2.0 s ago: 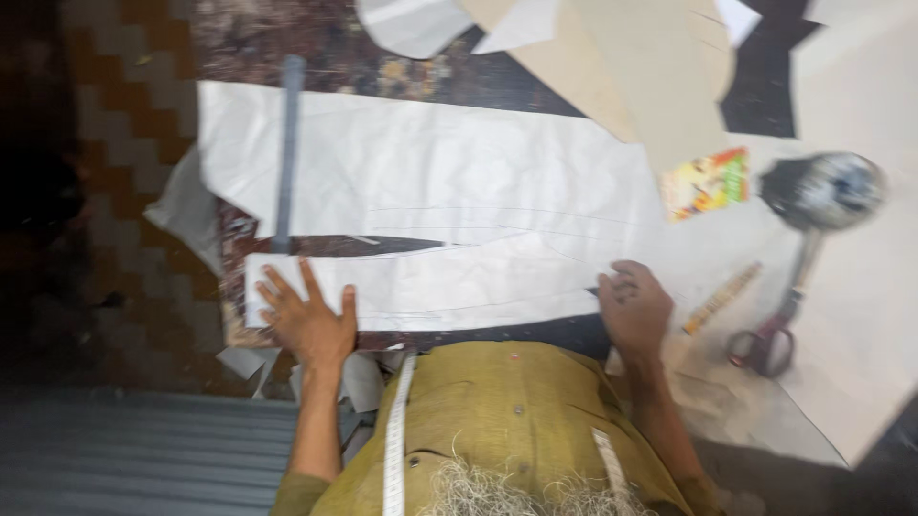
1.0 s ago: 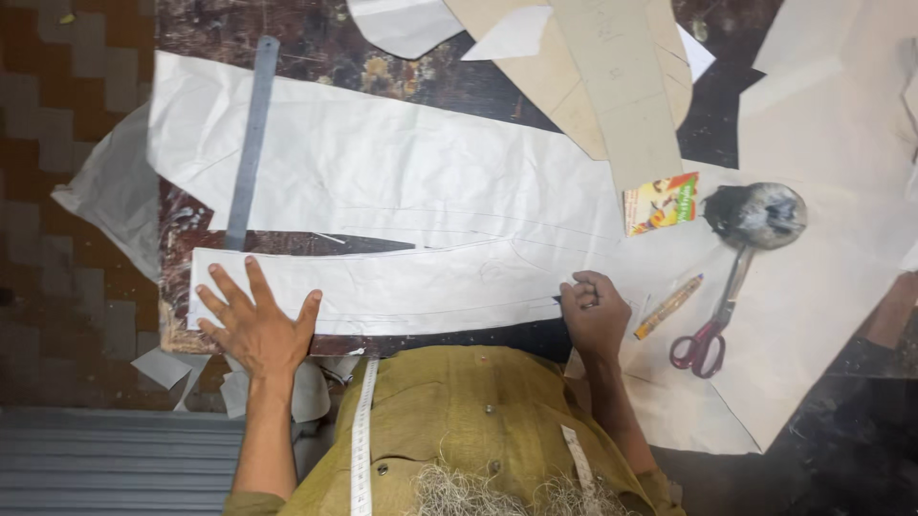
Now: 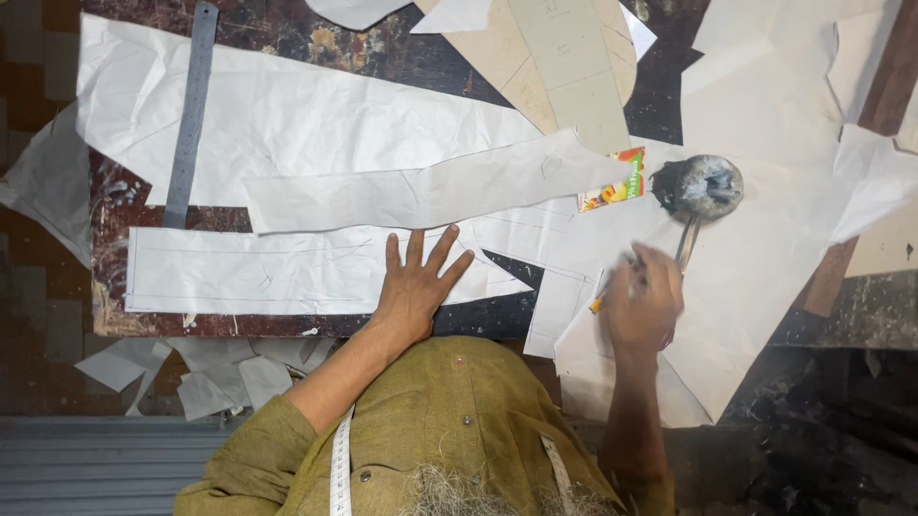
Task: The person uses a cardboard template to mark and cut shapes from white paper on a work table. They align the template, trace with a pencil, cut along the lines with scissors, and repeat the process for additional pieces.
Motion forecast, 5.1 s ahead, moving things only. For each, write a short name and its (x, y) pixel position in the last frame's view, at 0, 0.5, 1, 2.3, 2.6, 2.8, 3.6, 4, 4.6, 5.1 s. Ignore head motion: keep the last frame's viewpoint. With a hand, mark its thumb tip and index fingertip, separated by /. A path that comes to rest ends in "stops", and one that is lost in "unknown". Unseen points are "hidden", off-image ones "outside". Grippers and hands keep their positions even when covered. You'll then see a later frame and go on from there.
red-handled scissors: (680, 265) (683, 296) (594, 388) (488, 360) (484, 359) (486, 356) (495, 359) (497, 362) (485, 362) (475, 364)
long white paper pattern piece marked F: (316, 271) (329, 272) (298, 247) (284, 277) (285, 274) (286, 270) (293, 270) (296, 270) stops
left hand: (420, 303)/(471, 251) (474, 320)/(480, 260) (451, 344)/(465, 300) (441, 341)/(444, 315) (443, 342)/(445, 316) (443, 344)/(445, 317) (445, 349)/(454, 326) stops
right hand: (623, 269)/(634, 250) (659, 321)/(672, 332) (611, 411)/(600, 407) (482, 387)/(491, 395) (471, 380)/(478, 381) (469, 379)/(475, 379) (474, 382)/(482, 387) (474, 384)/(486, 393) (461, 384)/(469, 403) (445, 374)/(449, 396)

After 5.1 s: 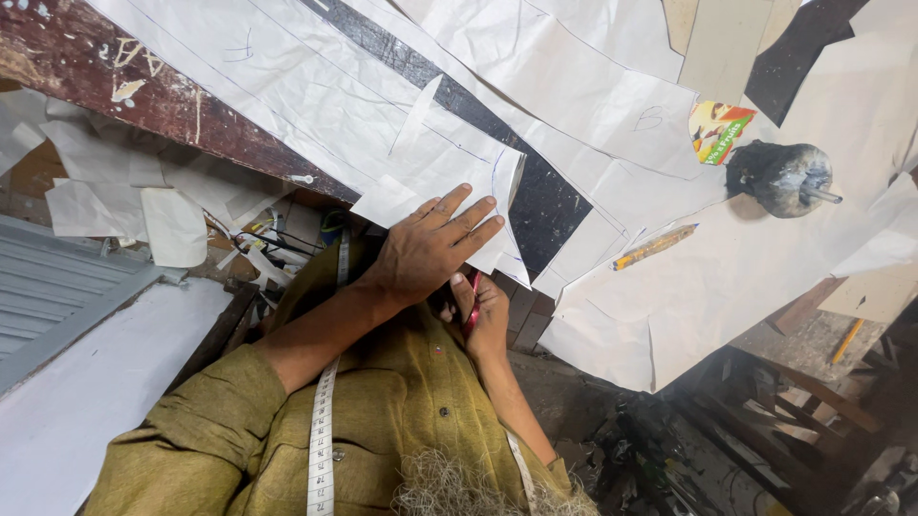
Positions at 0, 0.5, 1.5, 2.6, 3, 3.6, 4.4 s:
red-handled scissors: (479, 272) (563, 283) (824, 242) outside stops
bundle of yellow pencils: (656, 247) (656, 247) (656, 247) (656, 247) (656, 247) (656, 247) (901, 298)
round metal weight: (795, 179) (795, 179) (795, 179) (795, 179) (770, 160) (881, 347) (858, 347)
long white paper pattern piece marked B: (531, 54) (531, 54) outside outside stops
long white paper pattern piece marked F: (308, 75) (316, 88) (449, 48) outside stops
left hand: (471, 248)/(498, 219) (484, 293)/(498, 226) (596, 84)/(607, 41) outside (500, 49)/(522, 20) (507, 165)/(530, 151) (611, 89)/(630, 18)
right hand: (457, 273)/(451, 297) (539, 296)/(524, 299) (824, 268)/(838, 271) outside (809, 140)/(912, 172) outside (917, 295)/outside

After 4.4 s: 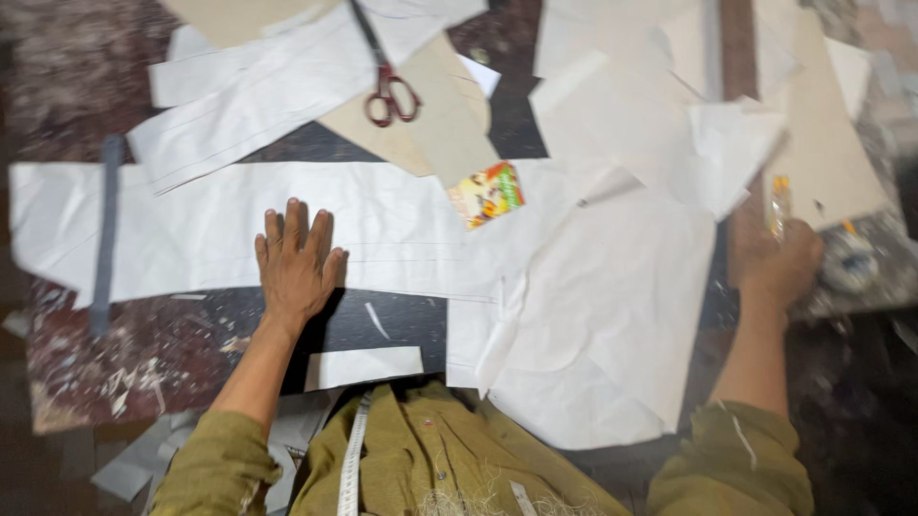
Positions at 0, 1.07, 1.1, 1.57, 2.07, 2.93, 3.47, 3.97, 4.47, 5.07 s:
steel ruler: (106, 236) (99, 209) (98, 217) (235, 233) (302, 208) (281, 123) stops
bundle of yellow pencils: (779, 208) (746, 209) stops
large irregular white paper sheet: (409, 229) (409, 229) (409, 229) (409, 229) (409, 229) (388, 236) (394, 300) (288, 192) (133, 281) (162, 151)
short white paper strip: (364, 367) (369, 341) (376, 340) (453, 330) (555, 316) stops
left hand: (342, 250)/(325, 211) (49, 282)/(23, 272) (45, 284)/(25, 276) (146, 297)/(150, 297) (223, 243)/(218, 228) (84, 222)/(55, 200) (47, 293)/(37, 287) (35, 371)/(50, 375) (133, 334)/(169, 314) (229, 255)/(251, 238)
right hand: (748, 208)/(788, 216) (387, 375)/(365, 366) (391, 375)/(370, 368) (416, 300)/(422, 273) outside (586, 315)/(644, 326) (667, 416)/(683, 410) (433, 9)/outside outside (312, 340)/(321, 301)

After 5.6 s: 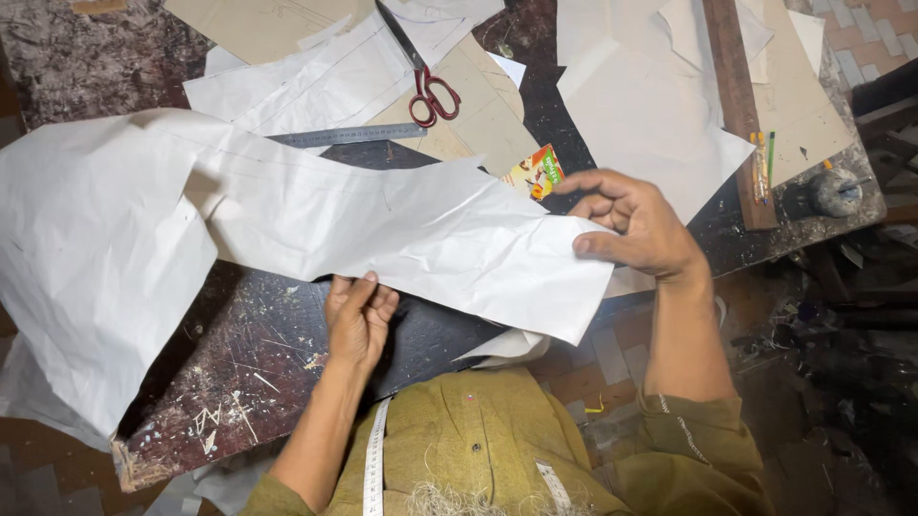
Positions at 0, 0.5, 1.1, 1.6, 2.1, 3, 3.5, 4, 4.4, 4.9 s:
large irregular white paper sheet: (294, 208) (335, 273) (380, 277) (347, 279) (332, 284) (352, 294) (356, 295) (362, 285) (368, 291) (361, 290)
left hand: (373, 277)/(366, 264) (254, 291)/(227, 277) (298, 293)/(292, 299) (369, 313)/(381, 348) (380, 346)/(368, 301) (177, 333)/(197, 296) (273, 327)/(293, 310) (281, 316)/(272, 314) (279, 321)/(276, 320) (294, 315)/(274, 311)
right hand: (572, 251)/(557, 191) (592, 266)/(615, 245) (697, 304)/(698, 297) (479, 309)/(477, 286) (559, 240)/(556, 226) (600, 311)/(578, 279) (592, 302)/(582, 288) (590, 291)/(610, 283) (583, 294)/(595, 300) (584, 295)/(607, 291)

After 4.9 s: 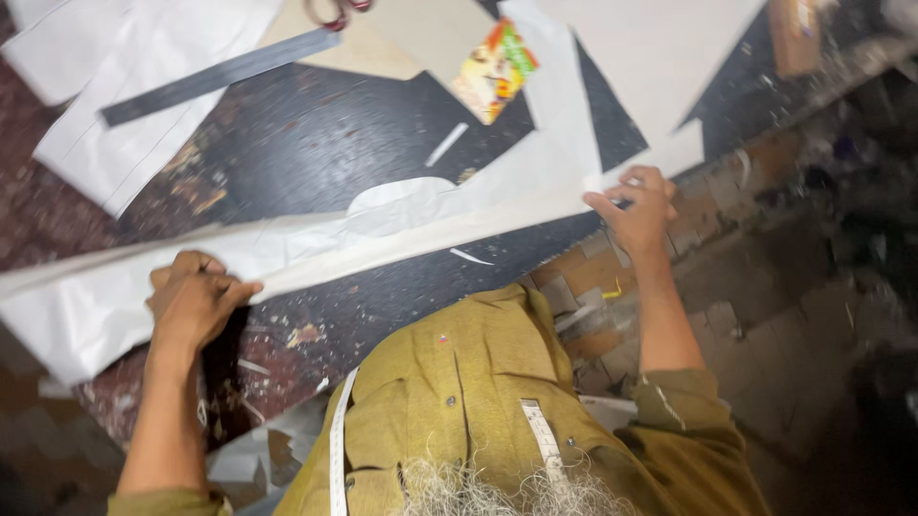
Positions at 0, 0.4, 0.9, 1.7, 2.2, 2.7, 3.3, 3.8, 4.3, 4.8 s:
steel ruler: (219, 76) (219, 76) (219, 76) (219, 76) (219, 76) (219, 76) (219, 76) (219, 76) (198, 123) (406, 211)
large irregular white paper sheet: (323, 251) (331, 245) (326, 244) (328, 245) (328, 244) (331, 244) (327, 245) (318, 233) (303, 248) (324, 257)
left hand: (261, 291)/(240, 290) (267, 284)/(242, 285) (263, 279)/(238, 279) (386, 305)/(361, 252) (439, 286)/(393, 237) (459, 296)/(437, 229) (396, 315)/(365, 255) (372, 294)/(346, 246) (363, 300)/(345, 256) (404, 282)/(370, 242)
right hand: (584, 199)/(612, 189) (588, 195)/(606, 198) (589, 198)/(614, 191) (579, 241)/(549, 208) (552, 250)/(539, 213) (551, 253)/(536, 215) (482, 268)/(491, 213) (337, 99)/(302, 81) (193, 124)/(191, 118) (418, 246)/(425, 244)

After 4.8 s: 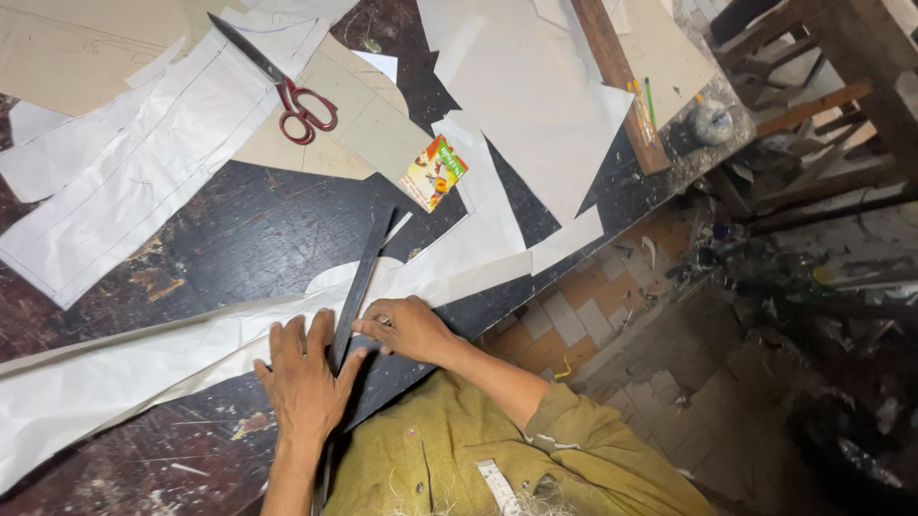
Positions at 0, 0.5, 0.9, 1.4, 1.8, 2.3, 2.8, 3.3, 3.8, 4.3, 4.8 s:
steel ruler: (357, 294) (366, 297) (364, 291) (389, 280) (527, 309) (541, 305) stops
bundle of yellow pencils: (640, 112) (662, 85) (658, 90) (570, 241) (584, 218) (579, 216) (580, 211) (599, 156) (581, 170) stops
large irregular white paper sheet: (280, 330) (387, 262) (499, 241) stops
left hand: (357, 353)/(324, 318) (400, 287)/(379, 287) (399, 278)/(382, 276) (423, 290)/(412, 288) (560, 290)/(541, 278) (572, 283)/(553, 274) (567, 272)/(551, 256) stops
right hand: (370, 317)/(377, 317) (643, 103)/(662, 79) (651, 107)/(651, 98) (562, 241)/(545, 239) (575, 226)/(559, 221) (569, 229)/(547, 223) (569, 225)/(548, 219) (579, 141)/(570, 172) (567, 181)/(552, 178) (566, 182)/(553, 180) (565, 174)/(551, 172)

